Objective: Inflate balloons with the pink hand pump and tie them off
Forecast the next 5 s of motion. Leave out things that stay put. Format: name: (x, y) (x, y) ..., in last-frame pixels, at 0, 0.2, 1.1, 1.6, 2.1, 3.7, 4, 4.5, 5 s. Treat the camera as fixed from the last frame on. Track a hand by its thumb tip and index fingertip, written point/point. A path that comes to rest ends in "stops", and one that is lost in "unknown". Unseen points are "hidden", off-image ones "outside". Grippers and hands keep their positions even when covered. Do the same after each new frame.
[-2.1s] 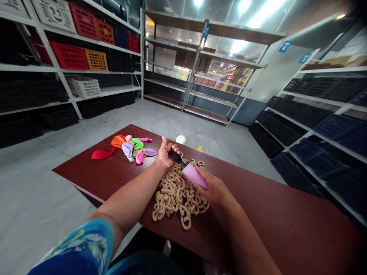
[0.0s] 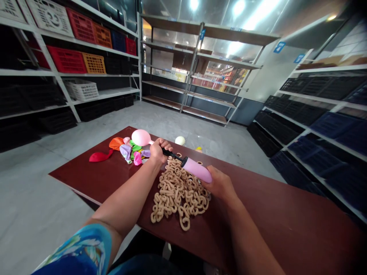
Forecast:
pink hand pump: (194, 168) (191, 167) (194, 167) (202, 168) (192, 168) (200, 168) (193, 168) (203, 169) (192, 169)
light pink balloon: (140, 137) (145, 137) (141, 138) (130, 137) (143, 139) (128, 138) (139, 138) (126, 134) (139, 135)
left hand: (165, 141)/(160, 144) (169, 142)/(164, 145) (167, 142)/(162, 145) (156, 138)/(152, 140) (170, 143)/(165, 147) (157, 138)/(153, 141) (168, 142)/(163, 146) (159, 137)/(155, 140) (172, 143)/(168, 146)
right hand: (203, 179)/(206, 172) (198, 179)/(201, 168) (202, 178)/(205, 170) (210, 178)/(211, 171) (200, 178)/(204, 170) unknown

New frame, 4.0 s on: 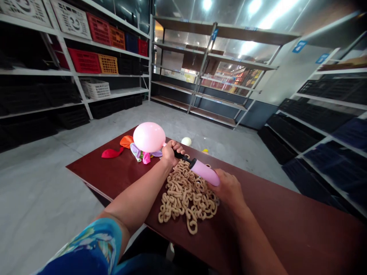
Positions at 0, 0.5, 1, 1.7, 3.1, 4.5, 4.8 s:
pink hand pump: (202, 170) (212, 172) (200, 172) (206, 172) (206, 172) (206, 173) (202, 172)
light pink balloon: (149, 137) (137, 133) (150, 134) (142, 132) (142, 128) (142, 135) (150, 135)
left hand: (177, 143)/(172, 146) (168, 137)/(164, 140) (182, 144)/(177, 147) (174, 141)/(170, 143) (174, 140)/(170, 143) (176, 143)/(172, 145) (182, 146)/(178, 148)
right hand: (210, 181)/(214, 173) (219, 184)/(220, 176) (206, 182)/(210, 173) (213, 183)/(216, 176) (213, 184)/(214, 176) (213, 184)/(215, 177) (206, 184)/(208, 174)

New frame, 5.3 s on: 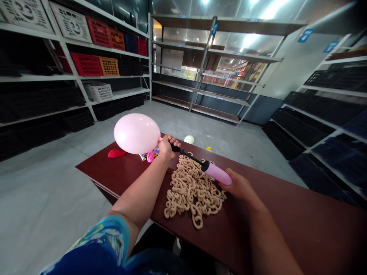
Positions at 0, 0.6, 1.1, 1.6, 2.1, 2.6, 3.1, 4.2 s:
pink hand pump: (215, 173) (207, 168) (209, 170) (210, 170) (210, 171) (212, 171) (208, 171) (217, 181)
light pink balloon: (137, 134) (145, 128) (144, 129) (142, 126) (144, 129) (141, 125) (149, 129) (151, 128)
left hand: (173, 138)/(169, 139) (180, 141)/(176, 142) (179, 141)/(175, 143) (178, 139)/(174, 141) (180, 141)/(176, 144) (176, 139)/(173, 141) (184, 144)/(180, 145) (185, 147)/(183, 148)
right hand: (221, 183)/(222, 177) (213, 181)/(214, 170) (215, 182)/(217, 174) (215, 182)/(217, 172) (214, 183)/(217, 174) (215, 183)/(217, 172) (212, 184)/(214, 173) (212, 184)/(210, 173)

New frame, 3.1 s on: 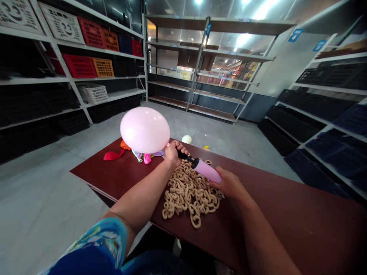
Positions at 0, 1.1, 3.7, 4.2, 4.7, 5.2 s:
pink hand pump: (205, 170) (214, 180) (213, 189) stops
light pink balloon: (145, 130) (147, 129) (291, 151) (255, 129) (175, 120) (183, 127)
left hand: (180, 144)/(176, 145) (181, 147)/(179, 148) (221, 174)/(217, 185) (201, 150)/(198, 157) (182, 137)/(184, 141) (182, 137)/(183, 140)

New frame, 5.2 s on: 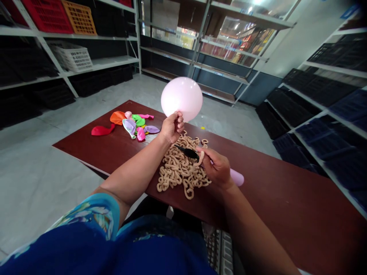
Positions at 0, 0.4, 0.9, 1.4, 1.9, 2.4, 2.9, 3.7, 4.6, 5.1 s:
light pink balloon: (182, 99) (190, 94) (188, 98) (200, 106) (219, 105) (242, 98) (233, 98) (193, 87) (210, 103) (230, 123)
tan elastic band: (201, 158) (198, 157) (213, 157) (213, 150) (208, 147) (207, 145) (200, 140) (190, 135) (196, 123) (183, 122)
left hand: (179, 111)/(180, 115) (181, 112)/(182, 116) (184, 113)/(185, 118) (190, 116)/(192, 122) (200, 124)/(201, 130) (209, 134)/(211, 141) (197, 120)/(199, 125) (181, 109)/(185, 114) (193, 126)/(196, 130) (193, 123)/(188, 128)
right hand: (205, 156)/(197, 149) (203, 156)/(204, 157) (222, 149)/(220, 159) (242, 142)/(221, 144) (214, 147)/(213, 142) (212, 146)/(214, 146) (207, 151)/(208, 148) (204, 146)/(202, 139) (200, 108)/(195, 113) (184, 105)/(182, 114)

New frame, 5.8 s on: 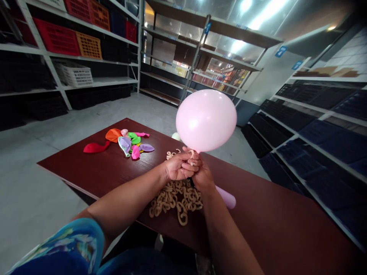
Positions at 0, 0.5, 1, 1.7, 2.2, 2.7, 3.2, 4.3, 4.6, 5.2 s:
light pink balloon: (206, 120) (215, 127) (197, 137) (201, 139) (204, 134) (202, 129) (197, 129) (201, 132) stops
tan elastic band: (193, 157) (189, 153) (189, 153) (192, 156) (195, 157) (198, 157) (195, 155) (194, 158) (193, 159) (203, 159)
left hand: (196, 154)/(193, 157) (191, 151)/(189, 154) (188, 146)/(186, 155) (193, 153)/(192, 161) (194, 158)/(195, 159) (197, 157)/(195, 162) (193, 154)/(192, 159) (193, 153)/(194, 159) (194, 155)/(193, 161) (199, 161)/(194, 168)
right hand: (191, 157)/(188, 150) (196, 156)/(195, 160) (194, 161)/(191, 159) (196, 160)/(194, 156) (195, 162)/(197, 162) (200, 159)/(202, 160) (199, 157)/(197, 152) (197, 158)/(197, 156) (196, 160)/(197, 159) (212, 158)/(212, 156)

